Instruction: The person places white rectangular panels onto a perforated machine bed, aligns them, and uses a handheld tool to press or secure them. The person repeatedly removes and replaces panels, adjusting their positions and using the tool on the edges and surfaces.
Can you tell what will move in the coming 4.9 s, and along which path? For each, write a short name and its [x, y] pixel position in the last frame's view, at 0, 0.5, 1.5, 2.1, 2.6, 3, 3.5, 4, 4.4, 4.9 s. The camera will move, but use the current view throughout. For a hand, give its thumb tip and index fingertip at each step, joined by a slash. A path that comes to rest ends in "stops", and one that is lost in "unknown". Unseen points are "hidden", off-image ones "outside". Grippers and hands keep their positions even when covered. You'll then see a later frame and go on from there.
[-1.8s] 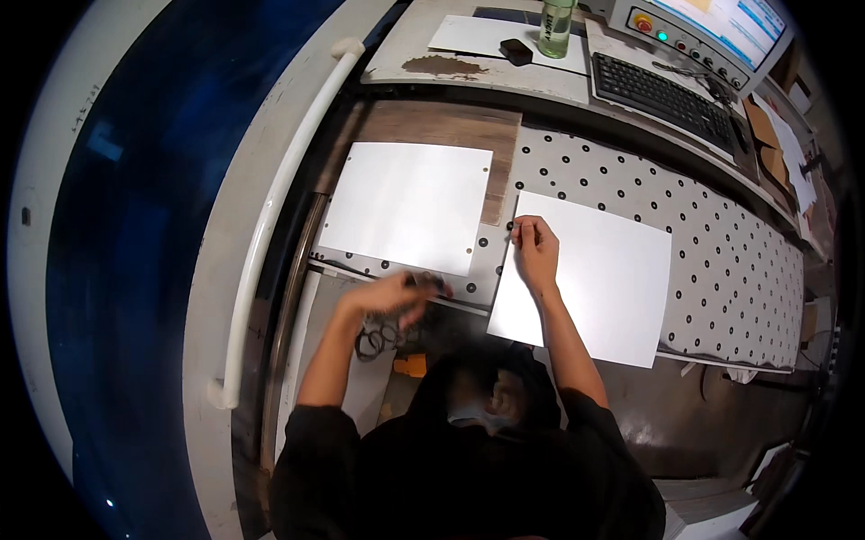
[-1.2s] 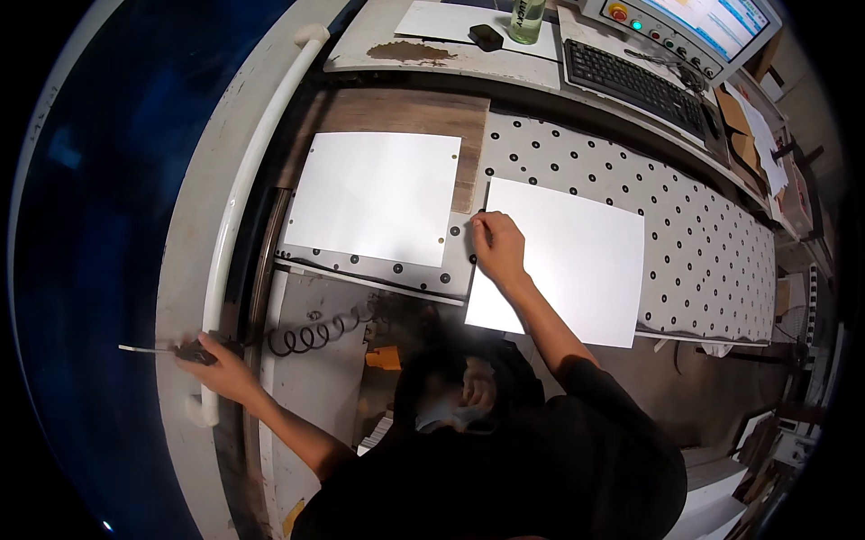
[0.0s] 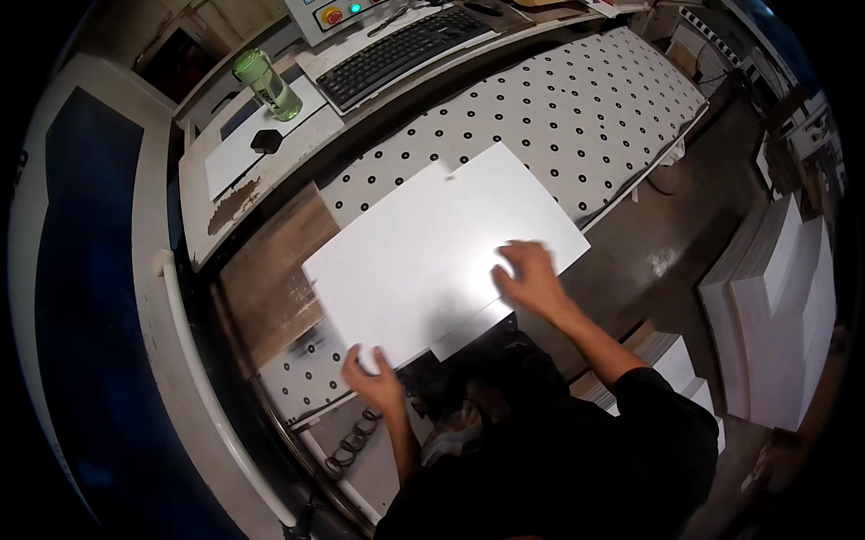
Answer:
white rectangular panel: [406, 267] [560, 167] [587, 136] stops
white rectangular panel: [530, 202] [530, 202] [530, 202] [467, 241] [366, 288] [264, 333] [235, 300] [230, 307] stops
brown wooden board: [270, 281] [270, 281] [280, 285] [256, 308] [248, 311] [251, 291] [251, 291] [251, 291] [251, 291] [254, 272]
left hand: [375, 351]/[354, 348] [371, 333]/[357, 322] [330, 309]/[288, 320] [292, 336]/[261, 342] [278, 342]/[257, 344] [336, 342]/[301, 335] [289, 321]/[260, 312] [270, 339]/[243, 327] [267, 338]/[239, 364] [264, 344]/[242, 363]
right hand: [498, 271]/[503, 250] [503, 240]/[515, 196] [572, 186]/[567, 158] [544, 198]/[549, 178] [445, 230]/[453, 211] [378, 343]/[361, 317] [388, 361]/[363, 329] [391, 363]/[366, 330] [354, 338]/[332, 306] [328, 328]/[311, 303]

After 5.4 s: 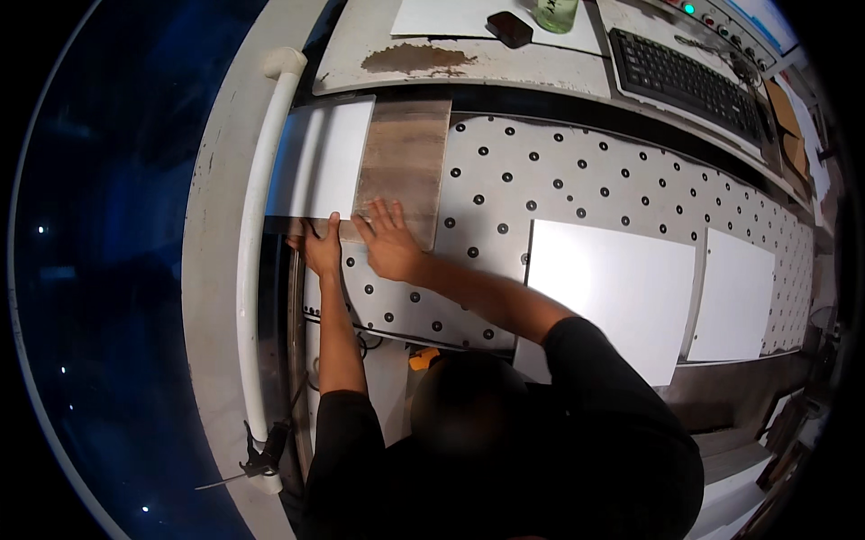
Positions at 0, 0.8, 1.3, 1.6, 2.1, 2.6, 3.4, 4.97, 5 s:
white rectangular panel: [322, 158] [327, 165] [329, 165] [327, 168] [304, 202] stops
brown wooden board: [403, 171] [373, 187] [361, 237] [339, 327] stops
left hand: [337, 214]/[299, 217] [343, 215]/[305, 218] [345, 205]/[306, 207] [350, 214]/[314, 206] [372, 268]/[344, 249] [363, 270]/[348, 257] [364, 271]/[352, 260] stops
right hand: [373, 251]/[359, 217] [358, 253]/[348, 217] [383, 266]/[372, 240] [414, 302]/[408, 279] stops

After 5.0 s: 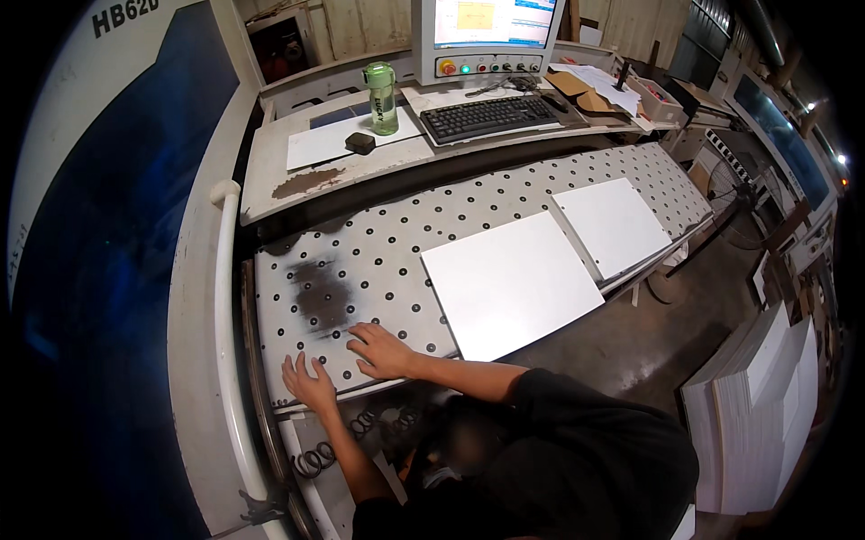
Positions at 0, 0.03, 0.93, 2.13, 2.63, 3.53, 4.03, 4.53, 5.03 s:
black air blow gun: [262, 508] [262, 508] [263, 521] [576, 376] [581, 372] [587, 329] [507, 337] [465, 343] [441, 309]
white rectangular panel: [255, 284] [255, 284] [255, 284] [255, 284] [255, 284] [255, 284] [284, 269] [320, 296] [337, 310]
left hand: [313, 361]/[301, 355] [313, 361]/[301, 356] [419, 424]/[412, 413] [437, 417]/[446, 403] outside/[434, 528] [471, 468]/[451, 454] [313, 264]/[300, 255] [367, 309]/[348, 292] [461, 361]/[422, 318]

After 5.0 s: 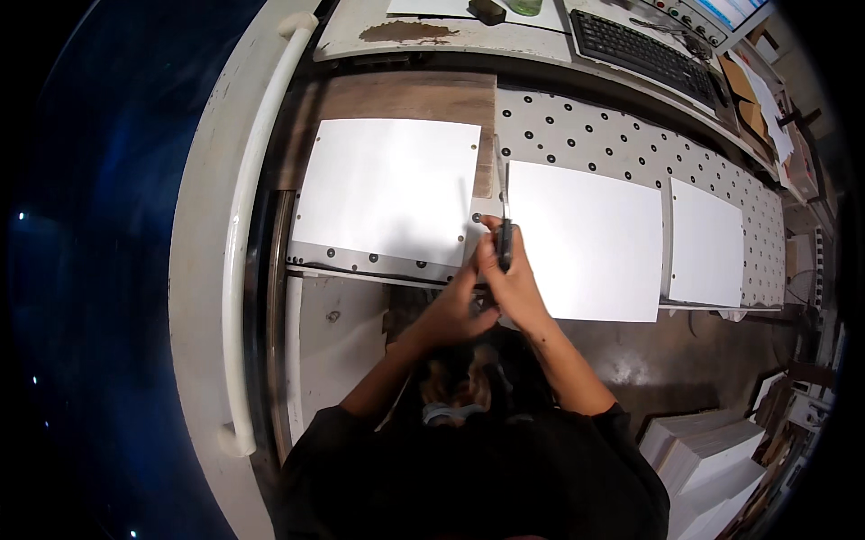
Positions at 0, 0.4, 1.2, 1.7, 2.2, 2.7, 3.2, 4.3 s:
black air blow gun: [504, 240] [410, 270] [282, 275] [387, 200] [599, 291] [577, 279] [207, 341] [237, 398]
left hand: [495, 305]/[479, 237] [414, 297]/[419, 287] [290, 266]/[300, 275] [381, 216]/[395, 228] [591, 304]/[548, 313] [569, 285]/[531, 299] [238, 329]/[223, 323] [329, 214]/[298, 199]
right hand: [477, 246]/[488, 228] [495, 216]/[494, 218] [522, 181]/[520, 189] [524, 184]/[521, 189] [497, 204]/[505, 202] [497, 202]/[504, 201] [501, 199]/[506, 201] [434, 248]/[448, 217]

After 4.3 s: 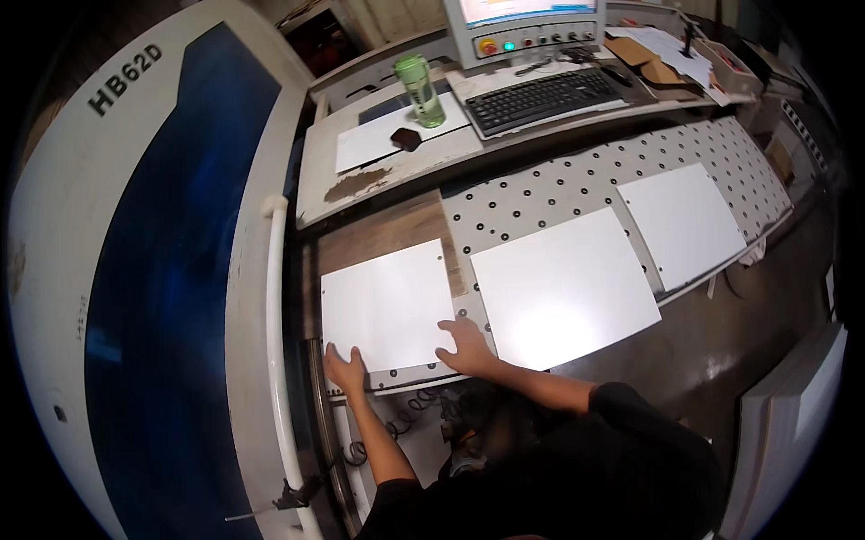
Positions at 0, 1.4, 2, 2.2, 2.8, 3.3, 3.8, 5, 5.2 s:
white rectangular panel: [387, 308] [643, 250] [684, 216] stops
white rectangular panel: [564, 288] [564, 288] [564, 288] [564, 288] [545, 290] [534, 293] [415, 304] [322, 275] [324, 276]
brown wooden board: [381, 232] [381, 232] [381, 232] [381, 232] [367, 258] [355, 279] [336, 269] [376, 270] [376, 270]
left hand: [353, 351]/[324, 345] [470, 350]/[461, 331] [451, 356]/[443, 340] [449, 354]/[438, 335] unknown
right hand: [440, 351]/[442, 322] [573, 304]/[593, 269] [651, 249]/[656, 229] unknown

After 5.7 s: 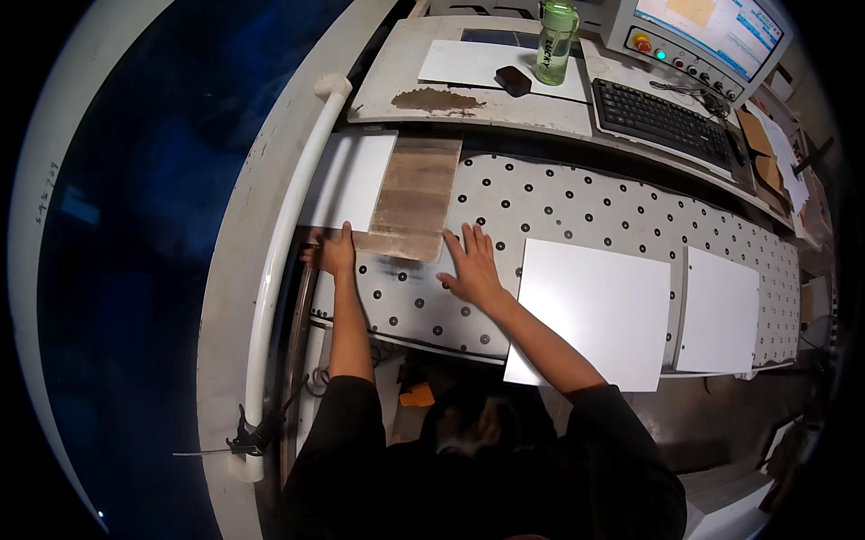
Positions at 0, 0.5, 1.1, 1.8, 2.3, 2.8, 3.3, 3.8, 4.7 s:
black air blow gun: [250, 439] [250, 439] [250, 439] [250, 439] [250, 439] [250, 439] [258, 425] [342, 352] [443, 410]
white rectangular panel: [351, 181] [342, 182] [346, 181] [351, 185] [342, 194] [326, 205] stops
brown wooden board: [414, 197] [414, 199] [412, 196] [383, 208] [345, 260] stops
left hand: [344, 225]/[309, 232] [341, 229]/[311, 233] [345, 231]/[314, 235] [356, 222]/[323, 225] [354, 231]/[326, 229] [392, 369]/[377, 352] [276, 409]/[241, 412] [359, 348]/[360, 341] [452, 419]/[460, 422]
right hand: [442, 275]/[447, 233] [425, 272]/[425, 236] [364, 266]/[362, 231] [383, 289]/[371, 267] [407, 327]/[398, 307] [414, 322]/[405, 308] [415, 321]/[407, 308] [414, 317]/[409, 311] [419, 314]/[413, 310]

